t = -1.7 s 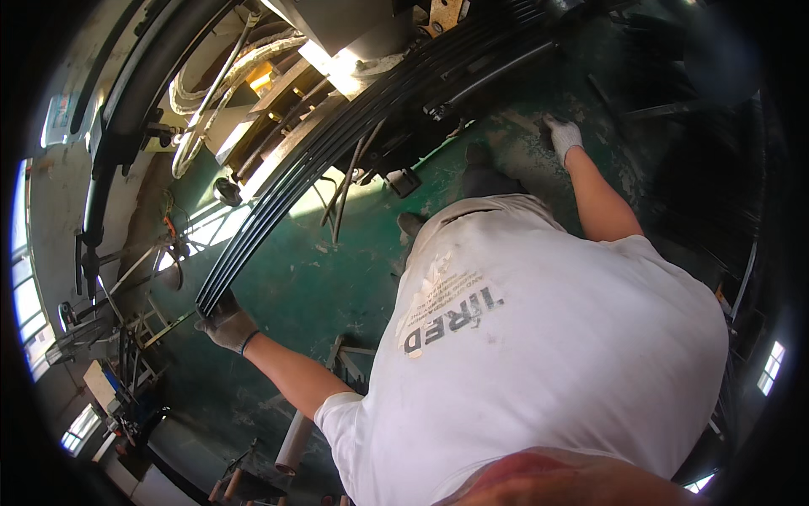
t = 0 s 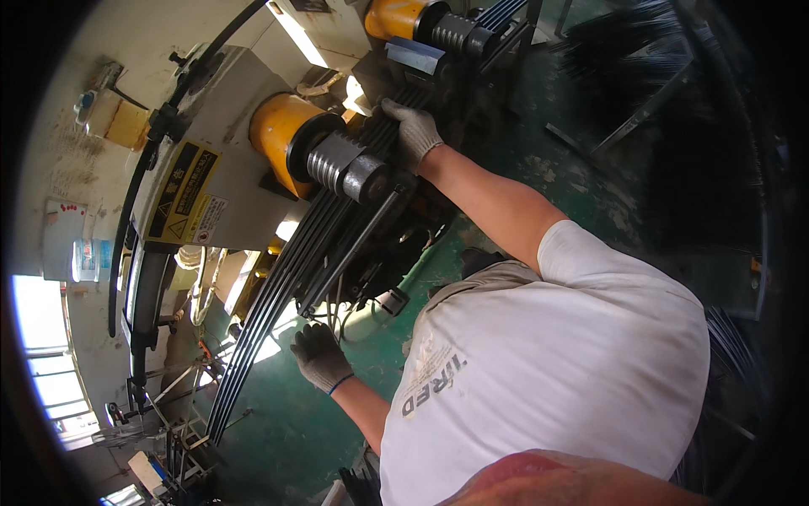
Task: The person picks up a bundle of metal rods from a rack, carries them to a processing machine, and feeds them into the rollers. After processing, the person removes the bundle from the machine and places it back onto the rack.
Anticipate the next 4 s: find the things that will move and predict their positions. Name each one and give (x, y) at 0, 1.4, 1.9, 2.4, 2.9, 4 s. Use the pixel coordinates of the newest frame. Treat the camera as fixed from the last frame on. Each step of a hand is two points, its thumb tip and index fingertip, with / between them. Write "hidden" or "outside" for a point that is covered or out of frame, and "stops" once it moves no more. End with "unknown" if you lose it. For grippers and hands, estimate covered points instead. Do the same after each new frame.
bundle of black metal rods: (386, 126) (400, 115) (390, 122) (388, 127) (389, 126) (394, 139)
left hand: (294, 341)/(298, 340) (109, 119)/(123, 81) (158, 60)/(174, 38) (150, 47)/(171, 20) (135, 30)/(135, 14) (134, 103)/(137, 91)
right hand: (387, 101)/(379, 106) (387, 108)/(382, 106) (378, 116)/(372, 112) (377, 117)/(371, 112) (376, 116)/(371, 110) (382, 130)/(374, 125)

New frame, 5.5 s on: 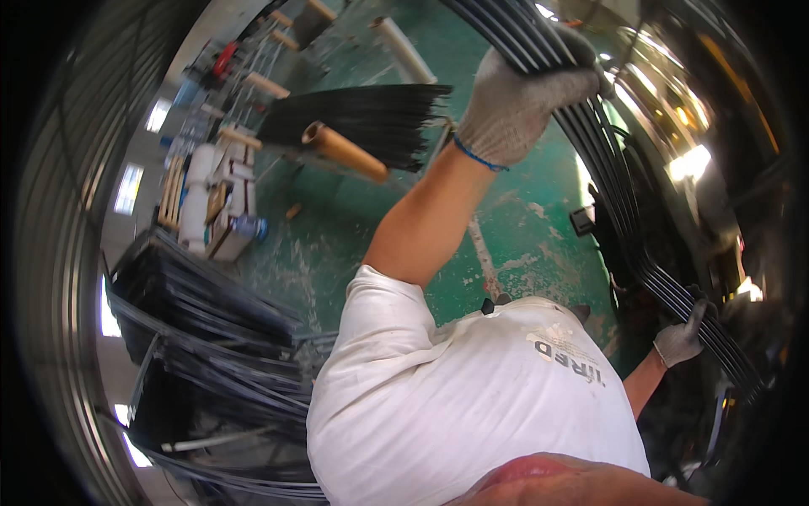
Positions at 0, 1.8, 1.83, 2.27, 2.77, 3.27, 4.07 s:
bundle of black metal rods: (670, 293) (182, 355) (185, 361) (199, 371) hidden hidden hidden
left hand: (589, 83)/(592, 60) (241, 409)/(243, 404) (236, 409)/(241, 405) (127, 429)/(120, 431) (117, 411)/(112, 409) unknown
right hand: (700, 303)/(707, 293) (140, 395)/(127, 389) (144, 396)/(128, 389) (140, 414)/(131, 402) (149, 399)/(145, 395) (300, 300)/(290, 297) (396, 164)/(402, 139)

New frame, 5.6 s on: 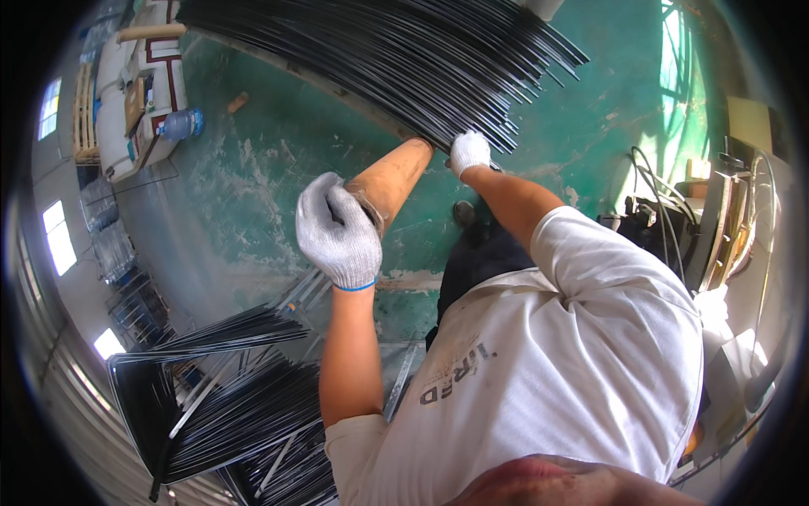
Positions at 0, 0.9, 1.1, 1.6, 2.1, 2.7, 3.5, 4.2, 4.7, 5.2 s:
bundle of black metal rods: (367, 78) (366, 62) (375, 63) (439, 163) (519, 285) (627, 433) (663, 418) (668, 419) (671, 416) (671, 404)
left hand: (332, 190)/(332, 180) (337, 184)/(337, 174) (390, 194)/(385, 181) (439, 138)/(461, 147) (504, 224)/(508, 232) (653, 405)/(653, 406) (727, 343)/(722, 347) (719, 356)/(717, 358) (732, 334)/(728, 339) (730, 343)/(728, 346)
right hand: (454, 155)/(463, 146) (455, 131)/(471, 125) (464, 128)/(480, 122) (616, 346)/(623, 349) (606, 399)/(602, 406) (621, 433)/(623, 431) (645, 438)/(647, 433) (652, 422)/(655, 422) (649, 416)/(652, 417) (646, 435)/(648, 427)

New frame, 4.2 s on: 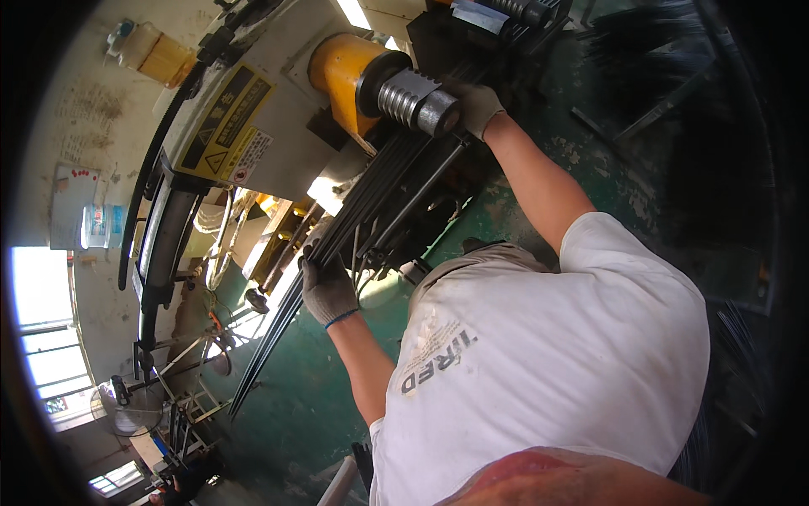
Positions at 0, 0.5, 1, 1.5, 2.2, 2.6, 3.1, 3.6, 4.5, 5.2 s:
bundle of black metal rods: (411, 145) (402, 156) (401, 160) (290, 287) (289, 292) (351, 209) (448, 80) (448, 80) (449, 82) (468, 70)
left hand: (301, 265)/(304, 250) (282, 285)/(287, 272) (286, 299)/(287, 279) (250, 389)/(247, 375) (239, 396)/(241, 385) (252, 399)/(253, 381) (373, 264)/(381, 252) (384, 255)/(388, 246) (316, 287)/(326, 277) (114, 187)/(131, 181)
right hand: (447, 104)/(441, 91) (452, 110)/(446, 94) (466, 68)/(458, 71) (517, 148)/(503, 131) (540, 190)/(546, 196) (510, 196)/(515, 203) (517, 167)/(529, 173) (516, 179)/(521, 183) (459, 51)/(447, 51) (450, 48)/(445, 49)

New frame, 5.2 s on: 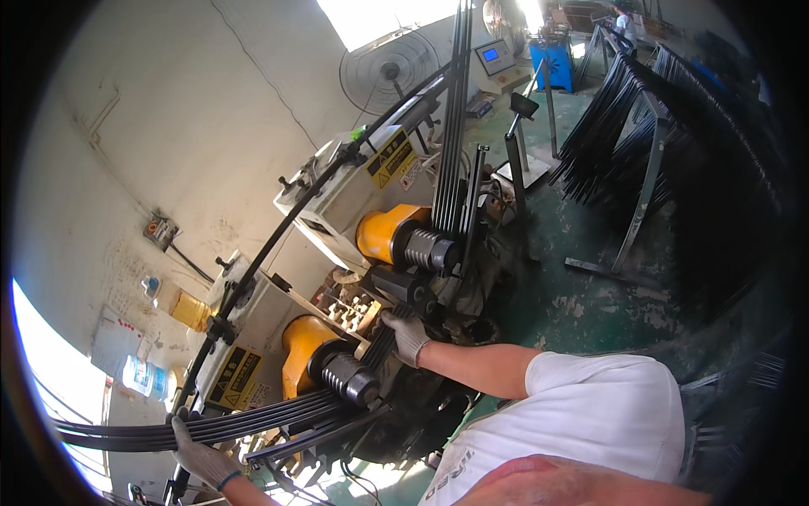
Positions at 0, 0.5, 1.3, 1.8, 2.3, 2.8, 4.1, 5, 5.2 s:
bundle of black metal rods: (386, 342) (386, 339) (374, 349) (375, 344) (377, 341) (385, 347) (417, 389) hidden hidden
left hand: (171, 418)/(179, 411) (214, 302)/(212, 310) (210, 309)/(211, 293) (182, 281)/(171, 294) (172, 308)/(174, 293) (201, 335)/(199, 331) (228, 394)/(224, 393) unknown
right hand: (383, 311)/(381, 312) (386, 313)/(384, 312) (387, 317)/(384, 312) (386, 318)/(383, 311) (389, 320)/(385, 316) (407, 339)/(390, 328) (439, 349)/(432, 336) unknown

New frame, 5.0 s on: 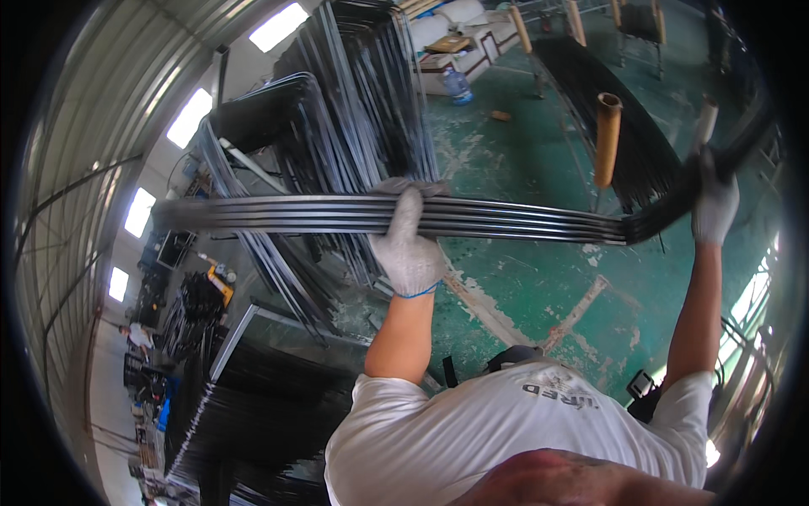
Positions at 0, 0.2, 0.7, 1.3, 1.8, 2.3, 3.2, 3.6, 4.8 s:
bundle of black metal rods: (676, 205) (548, 107) (319, 126) hidden hidden hidden hidden hidden hidden
bundle of black metal rods: hidden hidden hidden hidden hidden (609, 141) (621, 119) (647, 165) (719, 297)
left hand: (412, 196)/(407, 184) (324, 226)/(324, 218) (324, 220)/(334, 214) (588, 85)/(584, 82) (604, 92)/(603, 97) (604, 89)/(602, 94) (625, 92)/(623, 91) (645, 180)/(641, 189) (769, 256)/(768, 271)
right hand: (704, 154)/(701, 152) (533, 22)/(541, 16) (390, 175)/(382, 160) (639, 212)/(647, 208) (624, 176)/(644, 173) (623, 188)/(625, 192) (634, 159)/(638, 176) (676, 259)/(682, 271) (626, 411)/(629, 415)

